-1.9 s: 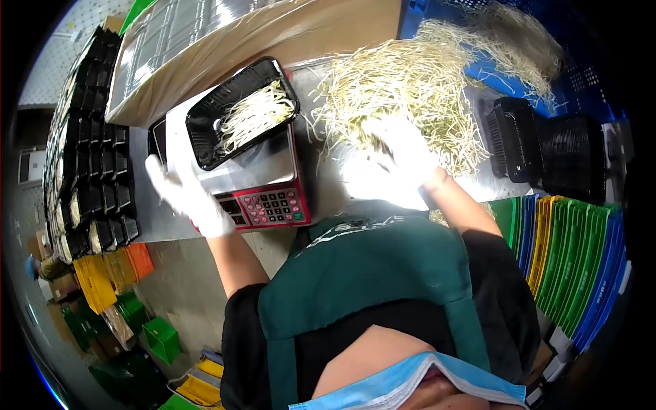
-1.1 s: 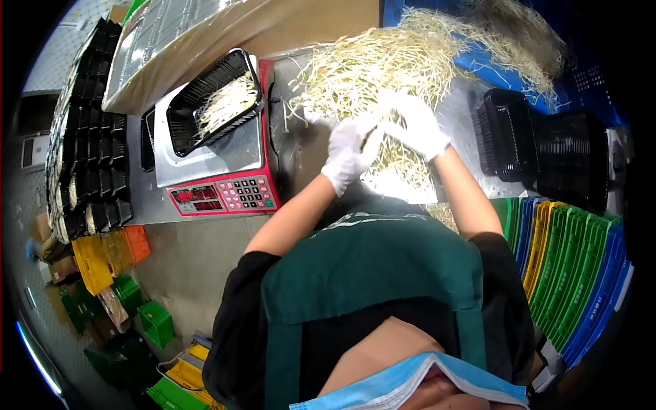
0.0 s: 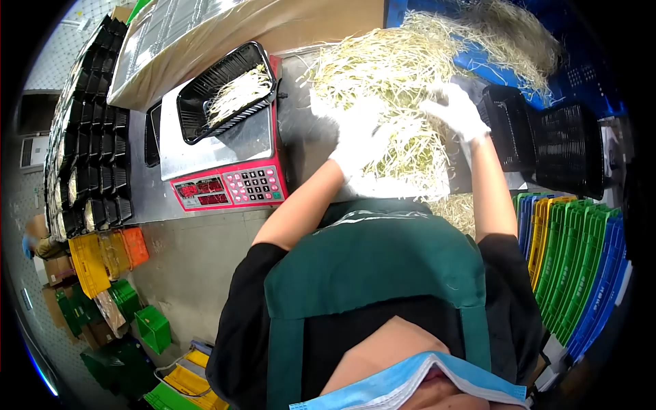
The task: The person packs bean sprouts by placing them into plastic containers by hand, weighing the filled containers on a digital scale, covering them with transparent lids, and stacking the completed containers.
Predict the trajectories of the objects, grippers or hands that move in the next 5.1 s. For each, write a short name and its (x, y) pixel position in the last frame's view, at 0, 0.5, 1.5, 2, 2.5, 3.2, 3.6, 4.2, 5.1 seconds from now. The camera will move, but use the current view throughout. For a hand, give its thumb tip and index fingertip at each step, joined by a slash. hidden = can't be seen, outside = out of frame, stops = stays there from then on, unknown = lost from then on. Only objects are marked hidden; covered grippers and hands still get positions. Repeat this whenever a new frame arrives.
left hand: (389, 128)/(381, 108) (381, 99)/(376, 87) (415, 153)/(411, 112) (403, 146)/(415, 130) (406, 135)/(405, 112) (374, 142)/(370, 114) (388, 147)/(384, 111) (394, 153)/(401, 139) (408, 161)/(412, 134)
right hand: (421, 108)/(425, 93) (412, 93)/(422, 89) (444, 144)/(447, 124) (430, 98)/(439, 98) (426, 147)/(435, 119) (421, 146)/(430, 107) (424, 130)/(424, 112) (405, 105)/(427, 91) (389, 97)/(416, 100)

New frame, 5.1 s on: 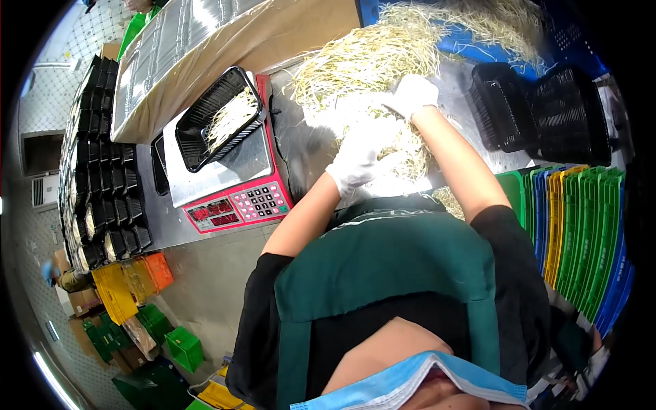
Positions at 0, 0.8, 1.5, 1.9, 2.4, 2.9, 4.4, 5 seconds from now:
handful of bean sprouts: hidden hidden (395, 140) (396, 130) (392, 140) (390, 132) (433, 108) (509, 109)
left hand: (403, 158)/(403, 130) (368, 176)/(344, 134) (382, 177)/(366, 130) (388, 139)/(382, 110) (370, 160)/(365, 132) (386, 137)/(376, 107) (376, 158)/(360, 116) (376, 149)/(377, 121)
right hand: (378, 96)/(406, 94) (406, 96)/(416, 95) (415, 184)/(427, 135) (404, 158)/(426, 99) (418, 172)/(427, 117) (409, 142)/(415, 91) (421, 102)/(418, 88) (518, 118)/(526, 84)

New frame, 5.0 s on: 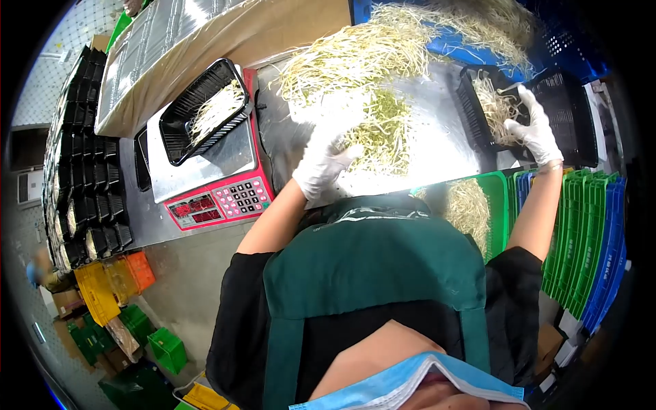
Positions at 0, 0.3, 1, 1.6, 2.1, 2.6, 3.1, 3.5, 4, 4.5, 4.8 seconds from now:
small handful of bean sprouts: (377, 133) (374, 141) (377, 128) (388, 137) (383, 135) (379, 138) (383, 139) (375, 140) (380, 140) (379, 138) (379, 148)
left hand: (362, 145)/(364, 117) (371, 138)/(366, 106) (376, 139)/(368, 105) (363, 153)/(363, 122) (365, 172)/(362, 120) (368, 126)/(362, 102) (371, 152)/(380, 135) (352, 182)/(339, 134) (348, 188)/(334, 137) (361, 164)/(345, 107) (364, 174)/(365, 133)
right hand: (505, 119)/(514, 86) (399, 120)/(394, 95) (402, 118)/(406, 94) (405, 166)/(405, 120) (407, 166)/(411, 122) (395, 107)/(400, 86) (373, 94)/(392, 94) (400, 148)/(400, 128) (409, 171)/(422, 128) (396, 148)/(403, 100) (393, 165)/(393, 135)

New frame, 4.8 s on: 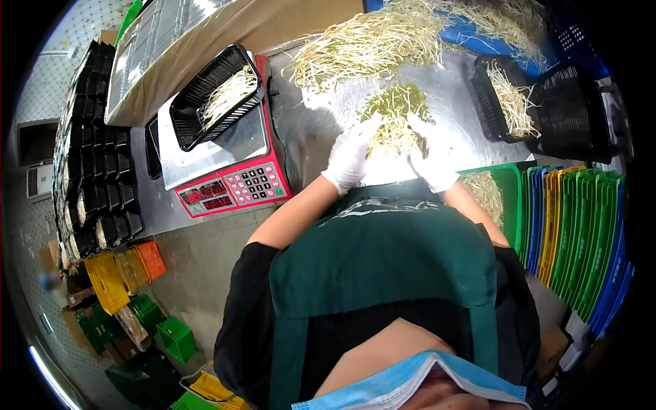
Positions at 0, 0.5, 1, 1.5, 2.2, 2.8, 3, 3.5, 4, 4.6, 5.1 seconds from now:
small handful of bean sprouts: (394, 135) (391, 138) (467, 98) (516, 99) stops
pile of green husks and sprout scraps: (395, 106) (395, 106) (395, 106) (395, 106) (497, 210) hidden hidden hidden hidden hidden hidden
large bunch of bean sprouts: (364, 47) (364, 47) (364, 47) (364, 47) (364, 47) (364, 47) (364, 47) (356, 57) (356, 86) (349, 81) (375, 92)
left hand: (379, 161)/(379, 119) (375, 160)/(371, 135) (378, 157)/(363, 120) (378, 179)/(358, 119) (476, 227)/(495, 187) (449, 215)/(463, 199) (380, 138)/(382, 128) (344, 75)/(319, 28) (349, 120)/(313, 67) (342, 141)/(316, 109) (338, 110)/(314, 88)
right hand: (407, 152)/(408, 122) (391, 169)/(407, 111) (469, 93)/(472, 77) (510, 116)/(520, 89) (497, 195)/(493, 188) (505, 225)/(508, 218) (460, 155)/(460, 133) (364, 30)/(383, 15) (372, 87)/(367, 30) (373, 82)/(356, 49) (396, 66)/(390, 16)

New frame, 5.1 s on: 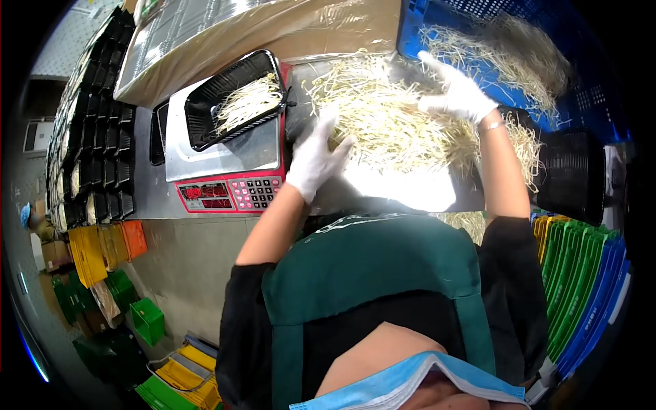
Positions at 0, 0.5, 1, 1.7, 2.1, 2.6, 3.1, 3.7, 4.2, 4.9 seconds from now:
large bunch of bean sprouts: (390, 121) (404, 121) (400, 103) (387, 140) (383, 90) (403, 94) (377, 132) (384, 115) (404, 119) (365, 127)
left hand: (355, 139)/(336, 112) (382, 125)/(386, 86) (364, 121)/(351, 83) (356, 156)/(353, 123) (368, 110)/(364, 90) (360, 145)/(362, 120) (372, 160)/(374, 118) (365, 120)/(364, 86) (353, 139)/(363, 122) (363, 155)/(326, 111)
right hand: (419, 106)/(423, 53) (434, 148)/(423, 85) (437, 109)/(474, 75) (416, 160)/(421, 126) (415, 100)/(414, 52) (440, 84)/(427, 47) (373, 142)/(382, 103) (394, 127)/(389, 84) (446, 114)/(439, 82) (367, 158)/(375, 93)

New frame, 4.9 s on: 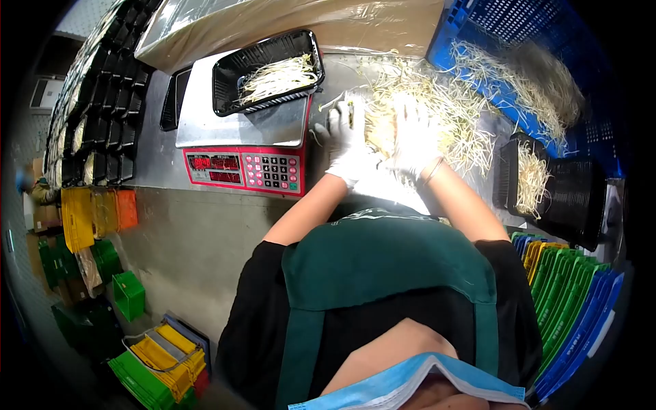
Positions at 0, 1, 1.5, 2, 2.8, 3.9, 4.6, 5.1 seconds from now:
black plastic tray with bean sprouts: (268, 73) (317, 66) (263, 90) (284, 100) (275, 97) (237, 106) (203, 125) (253, 92)
large bunch of bean sprouts: (384, 125) (343, 84) (314, 92) (290, 100) (290, 98) (238, 106) (215, 121) (268, 89)
left hand: (382, 150)/(355, 101) (281, 81)/(266, 43) (266, 83)/(242, 49) (291, 113)/(279, 81) (292, 121)/(278, 74) (251, 134)/(230, 76) (220, 149)/(205, 99) (273, 119)/(261, 65)
right hand: (385, 153)/(405, 92) (388, 90)/(368, 34) (257, 122)/(258, 84) (314, 109)/(316, 80) (325, 93)/(316, 75) (324, 55)/(335, 27) (312, 67)/(305, 56) outside

